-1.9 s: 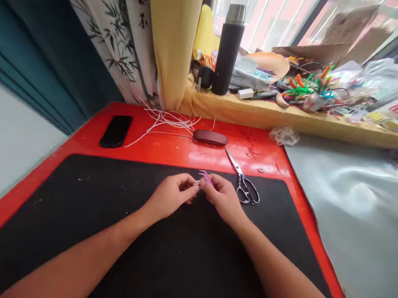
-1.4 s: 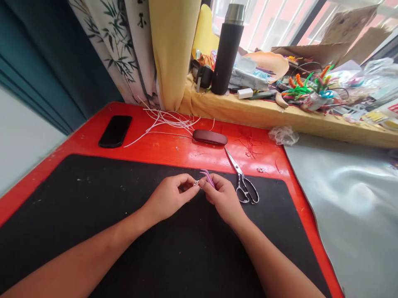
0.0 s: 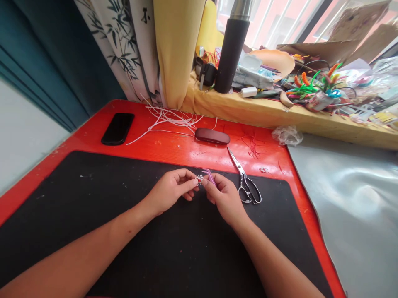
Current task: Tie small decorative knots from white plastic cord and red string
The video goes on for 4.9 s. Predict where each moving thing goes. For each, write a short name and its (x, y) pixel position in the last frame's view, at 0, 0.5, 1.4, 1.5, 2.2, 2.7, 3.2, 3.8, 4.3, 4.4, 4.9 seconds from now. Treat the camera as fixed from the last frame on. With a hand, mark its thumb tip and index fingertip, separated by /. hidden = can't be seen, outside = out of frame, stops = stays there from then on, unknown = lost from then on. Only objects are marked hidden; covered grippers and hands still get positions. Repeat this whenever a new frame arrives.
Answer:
purple curved tweezers: (211, 177) (211, 177) (209, 180) (209, 180) (216, 176) (220, 174) (225, 172) stops
left hand: (202, 182)/(198, 184) (202, 183)/(199, 188) (201, 183)/(196, 189) (201, 183)/(196, 189) (198, 182)/(195, 187) (193, 179)/(188, 184) (214, 179)/(217, 160) (218, 190)/(221, 170) (211, 177)/(218, 159) (204, 172)/(211, 154) (191, 204)/(206, 184)
right hand: (202, 178)/(203, 185) (204, 177)/(203, 185) (200, 181)/(201, 186) (200, 182)/(201, 186) (208, 175)/(206, 181) (213, 173)/(211, 181) (217, 172)/(216, 181) (219, 169)/(220, 181) (221, 169)/(218, 178) (221, 169)/(217, 177) (219, 170)/(214, 176)

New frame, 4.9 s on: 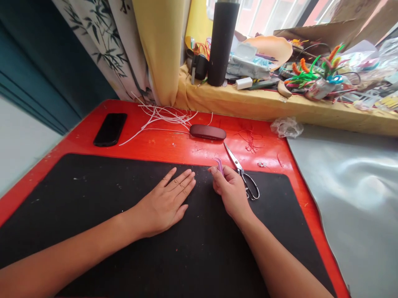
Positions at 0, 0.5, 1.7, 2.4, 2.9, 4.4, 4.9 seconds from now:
purple curved tweezers: (220, 167) (217, 168) (207, 178) hidden hidden (203, 180) (203, 180)
left hand: (186, 203)/(200, 182) (188, 202)/(199, 183) (191, 181)/(195, 180) (195, 179)/(196, 175) (195, 182)/(195, 176) (200, 185)/(200, 185) (196, 181)/(195, 185)
right hand: (212, 167)/(209, 173) (209, 168)/(207, 176) (204, 179)/(201, 174) (199, 181)/(197, 183) (199, 181)/(196, 185) (201, 183)/(198, 179) (202, 184)/(193, 179)

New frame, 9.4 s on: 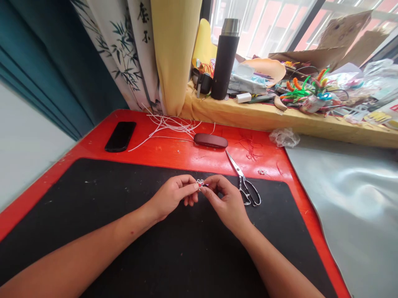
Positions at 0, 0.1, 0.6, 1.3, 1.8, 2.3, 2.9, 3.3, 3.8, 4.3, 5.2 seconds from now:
left hand: (201, 186)/(197, 193) (201, 186)/(197, 193) (200, 186)/(196, 192) (200, 182)/(195, 190) (200, 182)/(196, 189) (199, 181)/(195, 189) (198, 181)/(194, 187) (198, 180)/(194, 187) (201, 183)/(198, 190) (203, 185)/(200, 184) (201, 191)/(198, 185)

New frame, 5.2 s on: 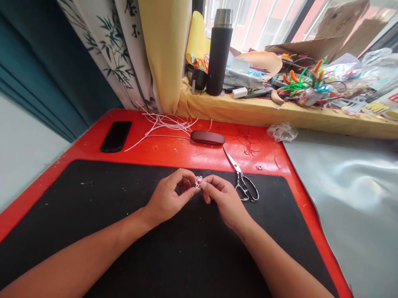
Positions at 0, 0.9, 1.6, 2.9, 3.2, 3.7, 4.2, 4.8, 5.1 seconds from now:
small white and red decorative knot: (198, 181) (199, 182) (199, 182) (198, 181) (199, 181) (199, 179) (190, 173) stops
left hand: (198, 188)/(195, 183) (194, 185)/(195, 184) (194, 184)/(196, 185) (196, 179)/(195, 182) (196, 180)/(194, 182) (200, 185)/(195, 183) (193, 174)/(189, 175) stops
right hand: (200, 182)/(203, 191) (200, 181)/(203, 190) (200, 182)/(203, 190) (200, 182)/(202, 189) (200, 182)/(202, 190) (199, 182)/(201, 189) (208, 177)/(206, 181) (209, 185)/(209, 189) (204, 180)/(209, 185)

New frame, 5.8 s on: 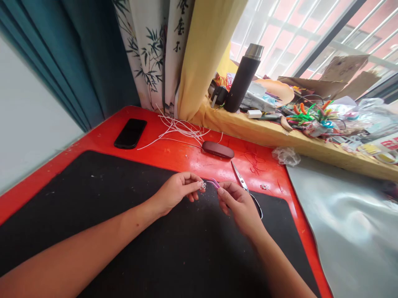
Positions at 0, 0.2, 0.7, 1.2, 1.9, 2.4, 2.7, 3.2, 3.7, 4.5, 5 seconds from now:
small white and red decorative knot: (203, 186) (202, 185) (203, 187) (203, 188) (204, 189) (203, 189) (203, 189) (202, 191) (202, 192) (202, 204) (196, 216)
purple curved tweezers: (216, 185) (214, 185) (214, 187) (213, 189) (213, 189) (212, 189) (210, 189) (207, 190) (208, 190) (208, 198) (202, 211)
left hand: (205, 184)/(203, 187) (204, 184)/(202, 186) (206, 185)/(203, 187) (206, 187)/(203, 186) (206, 189)/(205, 186) (206, 190)/(204, 188) (205, 191)/(204, 189) (205, 192)/(204, 189) (206, 193)/(204, 190) (205, 205)/(206, 202) (198, 220)/(201, 218)
right hand: (218, 187)/(217, 193) (216, 187)/(216, 192) (217, 191)/(215, 193) (217, 192)/(213, 191) (215, 192)/(213, 191) (214, 191)/(211, 190) (214, 191)/(211, 191) (213, 191)/(210, 191) (213, 192)/(209, 190) (216, 195)/(209, 198) (208, 206)/(206, 211)

